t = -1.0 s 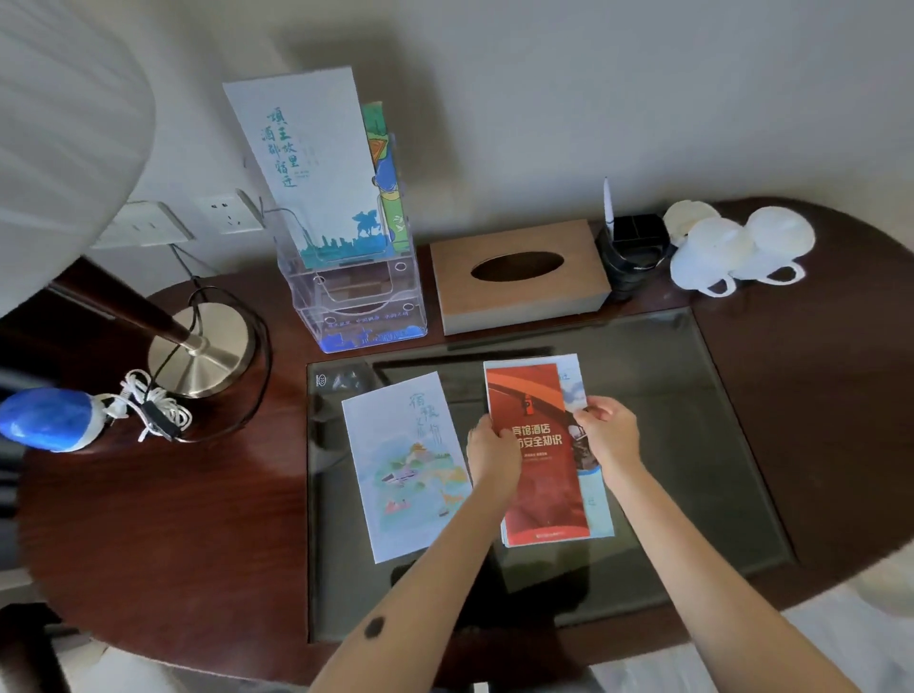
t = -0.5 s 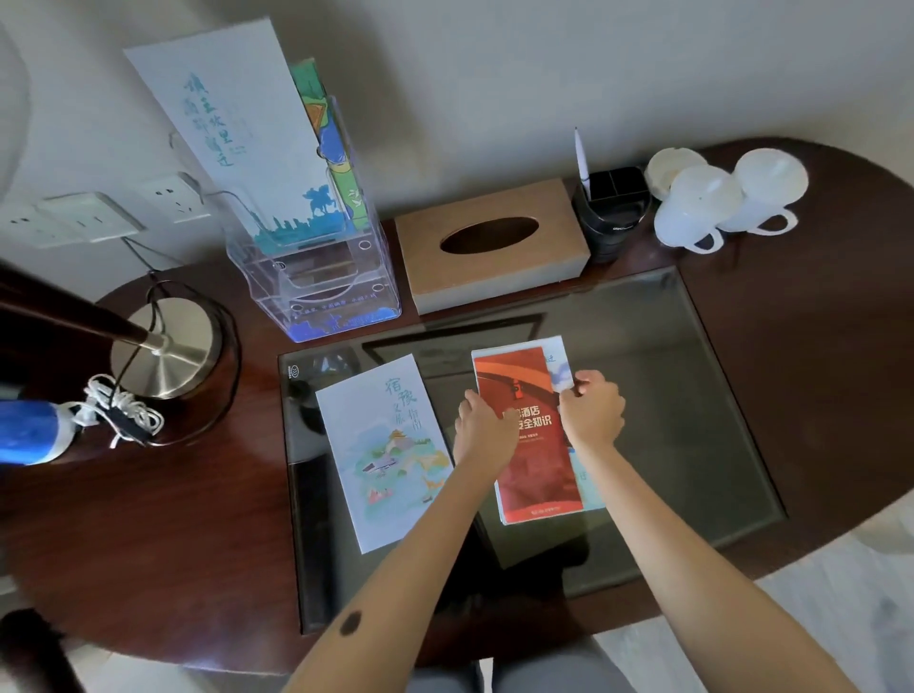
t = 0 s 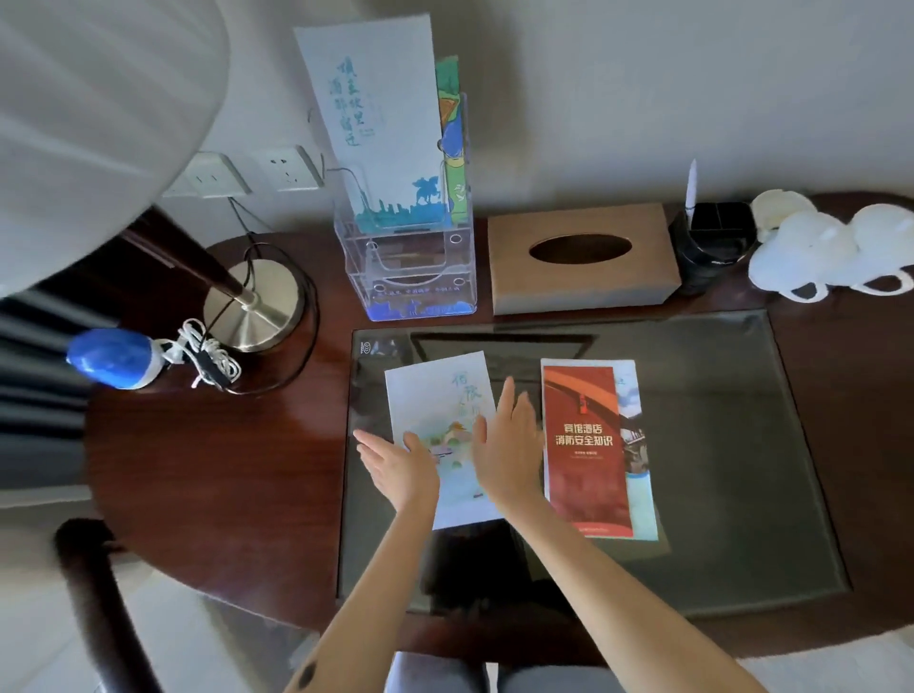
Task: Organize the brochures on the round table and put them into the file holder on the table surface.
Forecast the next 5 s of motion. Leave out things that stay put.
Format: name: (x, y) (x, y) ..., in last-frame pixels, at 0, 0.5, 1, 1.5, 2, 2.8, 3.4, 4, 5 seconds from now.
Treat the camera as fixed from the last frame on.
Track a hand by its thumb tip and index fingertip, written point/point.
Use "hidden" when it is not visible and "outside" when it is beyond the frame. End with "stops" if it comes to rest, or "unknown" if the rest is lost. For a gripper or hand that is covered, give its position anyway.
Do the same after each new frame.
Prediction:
stack of white illustrated brochures: (446, 436) (445, 438) (448, 439) (448, 272) (422, 136) (372, 145) (378, 159) (401, 187) (396, 193)
left hand: (404, 435)/(356, 432) (406, 454)/(378, 447) (398, 456)/(415, 453) (391, 290)/(394, 268) (365, 167)/(357, 142) (329, 182)/(324, 175) (337, 194)/(333, 184) (352, 201)/(351, 192) (336, 182)/(323, 153)
right hand: (486, 413)/(516, 378) (471, 432)/(512, 410) (490, 431)/(476, 432) (492, 285)/(488, 262) (481, 139)/(479, 119) (435, 128)/(424, 115) (443, 151)/(435, 144) (457, 186)/(461, 173) (497, 183)/(495, 163)

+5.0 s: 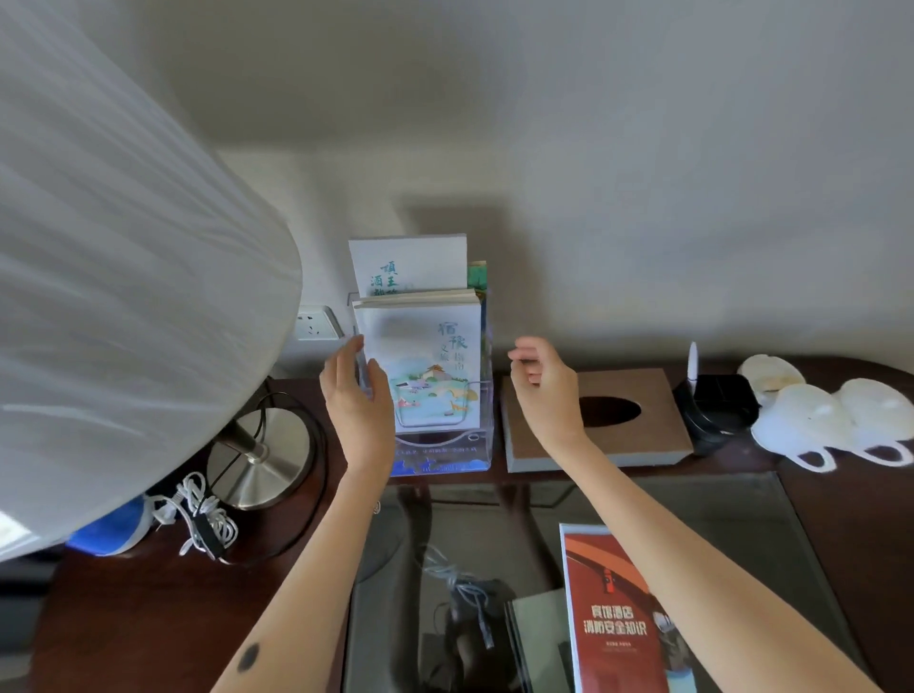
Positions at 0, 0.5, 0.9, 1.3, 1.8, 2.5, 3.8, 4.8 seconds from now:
brochure stack with red leaflet on top: (620, 623) (620, 623) (613, 630) (614, 645) (590, 691) (510, 523) (410, 404) (420, 404)
left hand: (369, 362)/(359, 335) (499, 562)/(477, 543) unknown
right hand: (517, 362)/(514, 342) (675, 580)/(698, 557) (683, 656)/(707, 629) (684, 676)/(688, 665) (642, 686)/outside (544, 533)/(576, 550) (454, 401)/(465, 409) (461, 402)/(474, 406)

